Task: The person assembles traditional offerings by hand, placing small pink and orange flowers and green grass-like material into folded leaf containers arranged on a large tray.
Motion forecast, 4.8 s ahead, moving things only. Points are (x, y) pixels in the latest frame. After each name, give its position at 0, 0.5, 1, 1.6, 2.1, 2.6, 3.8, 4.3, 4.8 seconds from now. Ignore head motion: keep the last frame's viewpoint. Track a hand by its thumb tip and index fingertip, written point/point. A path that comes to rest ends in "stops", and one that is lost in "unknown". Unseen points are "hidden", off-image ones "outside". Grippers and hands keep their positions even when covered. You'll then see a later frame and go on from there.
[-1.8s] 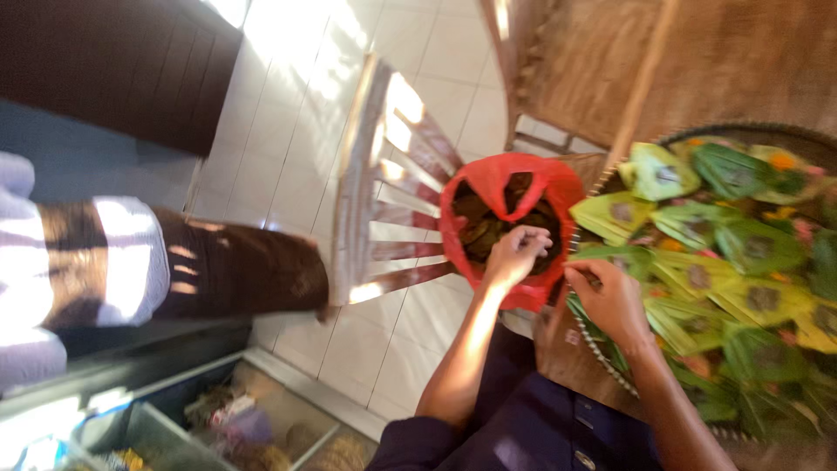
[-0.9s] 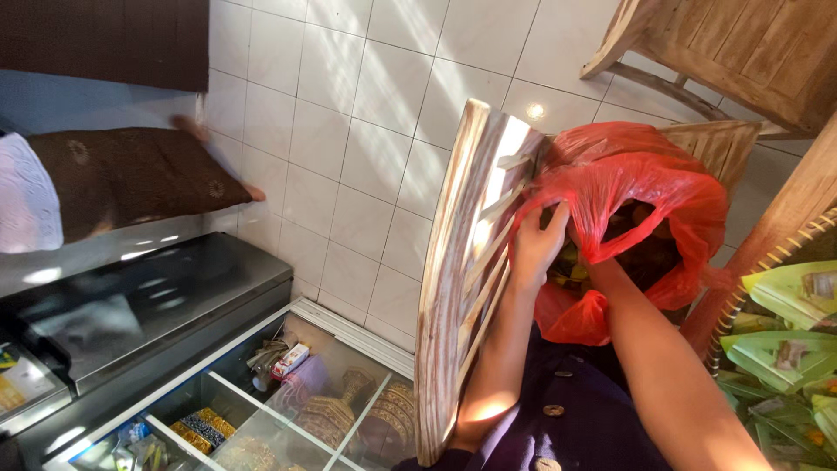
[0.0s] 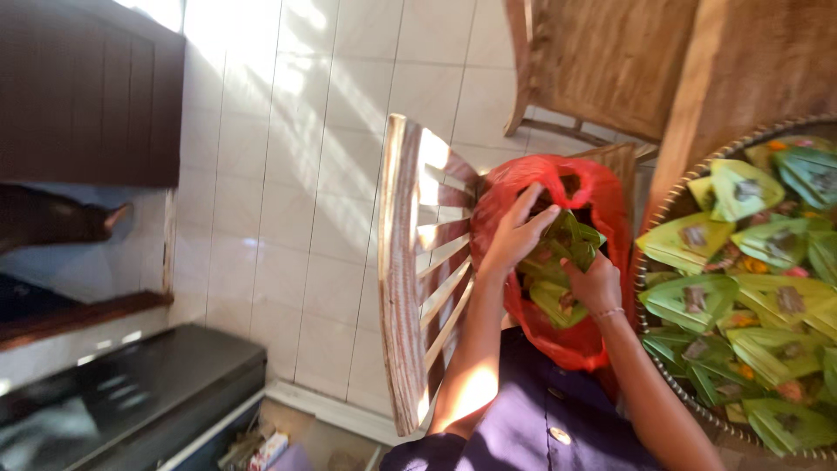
green folded leaf container: hidden hidden hidden outside outside (802, 233) (789, 241) outside outside
left hand: (554, 210)/(542, 187) (702, 291)/(702, 265) (833, 306)/(819, 296) (826, 280)/(823, 277) outside/(818, 242) (771, 216)/(695, 201) (755, 224)/(685, 210) (781, 212)/(715, 203) outside
right hand: (565, 260)/(577, 246) (701, 314)/(704, 296) outside outside outside outside (834, 180)/(819, 152) outside outside

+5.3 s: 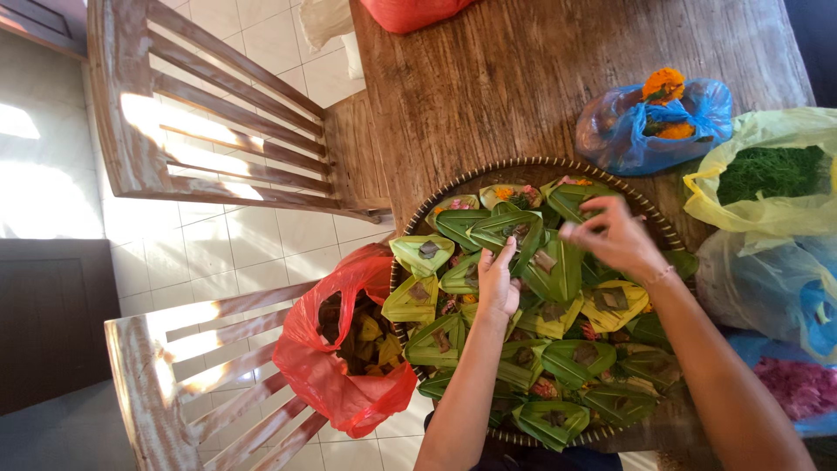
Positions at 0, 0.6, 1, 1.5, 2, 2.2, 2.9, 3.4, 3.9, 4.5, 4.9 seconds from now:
large green folded leaf container: (555, 268) (640, 215) (633, 221) (642, 227) stops
green folded leaf container: (507, 232) (518, 233) (522, 239) (521, 244) (461, 196) (453, 195) (448, 207) stops
dark green folded leaf container: hidden hidden hidden (530, 263) (390, 238) (390, 236) (497, 172) (500, 189) stops
narrow dark green folded leaf container: hidden hidden hidden hidden hidden hidden (526, 293) (526, 293) (541, 288) (549, 177) (532, 175)
left hand: (512, 240)/(509, 235) (517, 245)/(518, 240) (522, 249)/(521, 239) (513, 257)/(492, 236) (384, 251)/(384, 245) (380, 250)/(382, 244) (485, 232)/(466, 219) (505, 265)/(485, 245) (499, 257)/(492, 244) (487, 269)/(485, 258) (563, 353)/(561, 336)
right hand: (570, 227)/(594, 204) (646, 237)/(683, 226) (640, 242)/(687, 231) (576, 233)/(578, 229) (481, 187)/(489, 187) (473, 188)/(480, 187) (512, 177)/(519, 160) (509, 238)/(523, 231) (535, 302)/(538, 297) (550, 219)/(558, 203) (633, 391)/(639, 382)

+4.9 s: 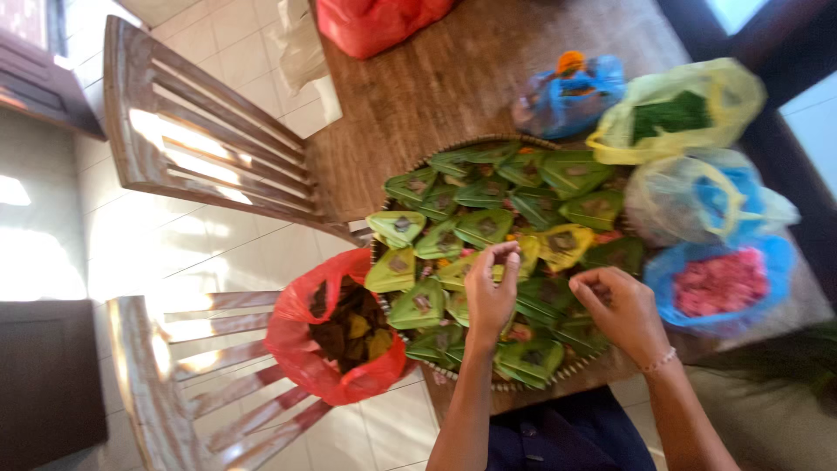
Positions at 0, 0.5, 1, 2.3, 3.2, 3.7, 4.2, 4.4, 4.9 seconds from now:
blue plastic bag of pink petals: (719, 283) (719, 283) (706, 297) (699, 340) (712, 314) (715, 306) stops
handful of pink petals: hidden hidden hidden hidden (716, 322) (716, 302) (643, 296) (595, 312) (509, 342)
left hand: (512, 252)/(510, 242) (673, 323)/(672, 302) (659, 341)/(641, 334) (691, 402)/(659, 364) (729, 342)/(716, 334) (690, 266)/(713, 272) (609, 267)/(622, 274) (533, 304)/(553, 308) (479, 328)/(494, 340)
right hand: (577, 281)/(582, 276) (680, 292)/(674, 274) (649, 330)/(657, 315) (712, 327)/(690, 314) (726, 313)/(699, 303) (728, 299)/(716, 294) (682, 328)/(659, 318) (604, 346)/(588, 341) (540, 347)/(537, 343)

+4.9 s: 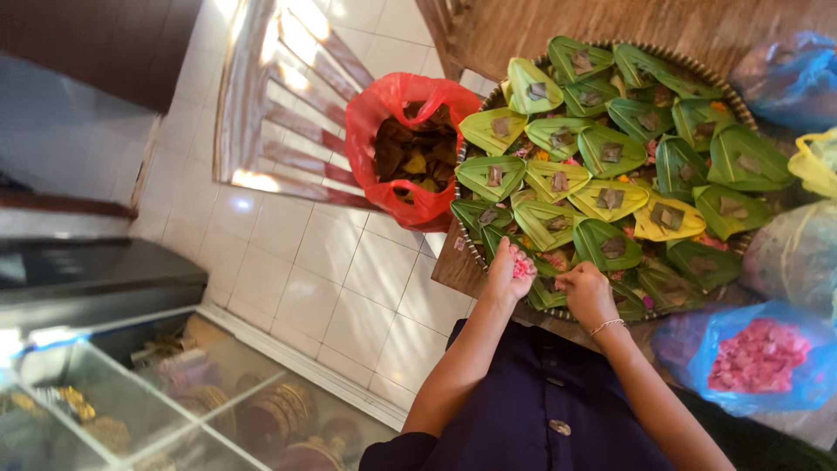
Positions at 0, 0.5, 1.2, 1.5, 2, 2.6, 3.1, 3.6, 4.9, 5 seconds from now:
handful of pink petals: (522, 266) (523, 259) (516, 241) (506, 253) (502, 251) hidden hidden hidden (516, 234) (514, 235)
left hand: (505, 238)/(512, 254) (519, 234)/(519, 250) (486, 230)/(498, 241) (489, 247)/(494, 251) (492, 221)/(503, 246) (489, 207)/(502, 238) (471, 202)/(481, 225) (470, 177)/(498, 196) (510, 212)/(524, 216) (505, 209)/(508, 220)
right hand: (557, 281)/(557, 276) (558, 272)/(560, 263) (519, 238)/(518, 234) (512, 251)/(511, 242) (499, 244)/(503, 230) (497, 228)/(499, 227) (494, 213)/(496, 212) (493, 205)/(491, 194) (520, 223)/(517, 216) (535, 220)/(533, 213)

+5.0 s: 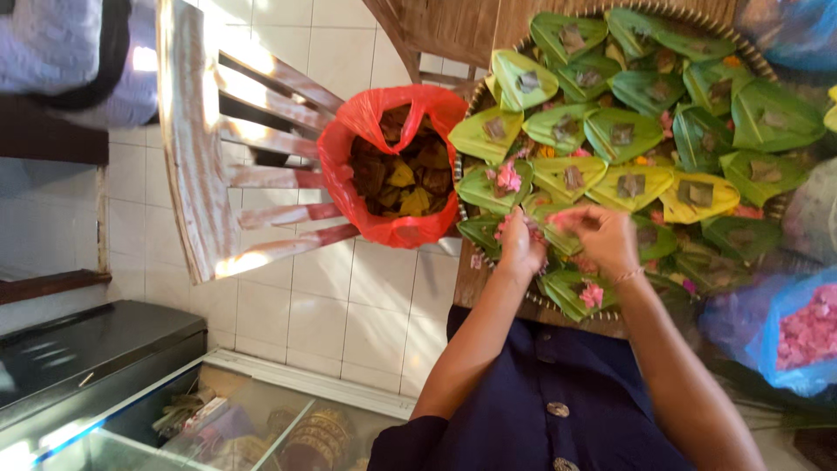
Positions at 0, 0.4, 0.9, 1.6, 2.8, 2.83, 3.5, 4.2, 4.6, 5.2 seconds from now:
handful of pink petals: (534, 230) (535, 224) (548, 217) (584, 163) stops
handful of pink petals: hidden hidden hidden hidden hidden hidden hidden hidden (777, 298) (687, 266)
left hand: (516, 203)/(524, 215) (521, 214)/(533, 209) (543, 206)/(543, 191) (531, 193)/(538, 179) (614, 199)/(630, 219) (615, 199)/(627, 220) (612, 200)/(632, 221) (787, 274)/(768, 283) (780, 269)/(774, 276) (636, 234)/(659, 256)
right hand: (565, 221)/(560, 213) (566, 210)/(557, 205) (556, 219)/(556, 212) (585, 169)/(577, 164) (658, 233)/(656, 220) (657, 231)/(657, 220) (703, 232)/(705, 219) (752, 309)/(752, 299) (776, 316)/(772, 307) (731, 288)/(725, 272)

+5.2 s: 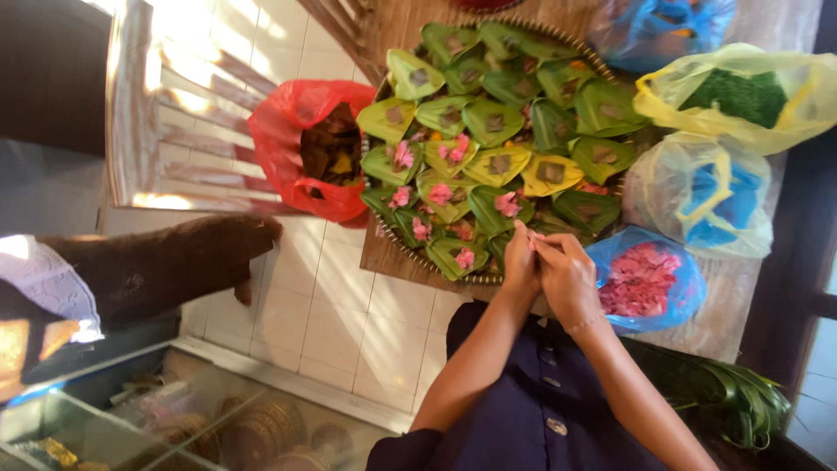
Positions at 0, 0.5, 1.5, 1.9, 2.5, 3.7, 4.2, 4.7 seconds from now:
handful of pink petals: (534, 242) (487, 248) (497, 247) (507, 248) (537, 245) (538, 234) (526, 220) (498, 218)
left hand: (515, 222)/(531, 241) (459, 228)/(475, 244) (484, 221)/(492, 236) (496, 222)/(505, 233) (521, 217)/(543, 234) (517, 205)/(530, 222) (502, 192)/(529, 202) (473, 201)/(487, 206)
right hand: (539, 251)/(532, 236) (514, 238)/(511, 233) (548, 242)/(549, 237) (560, 239)/(562, 240) (533, 234)/(531, 222) (576, 202)/(581, 199) (513, 205)/(510, 193) (503, 165)/(499, 160)

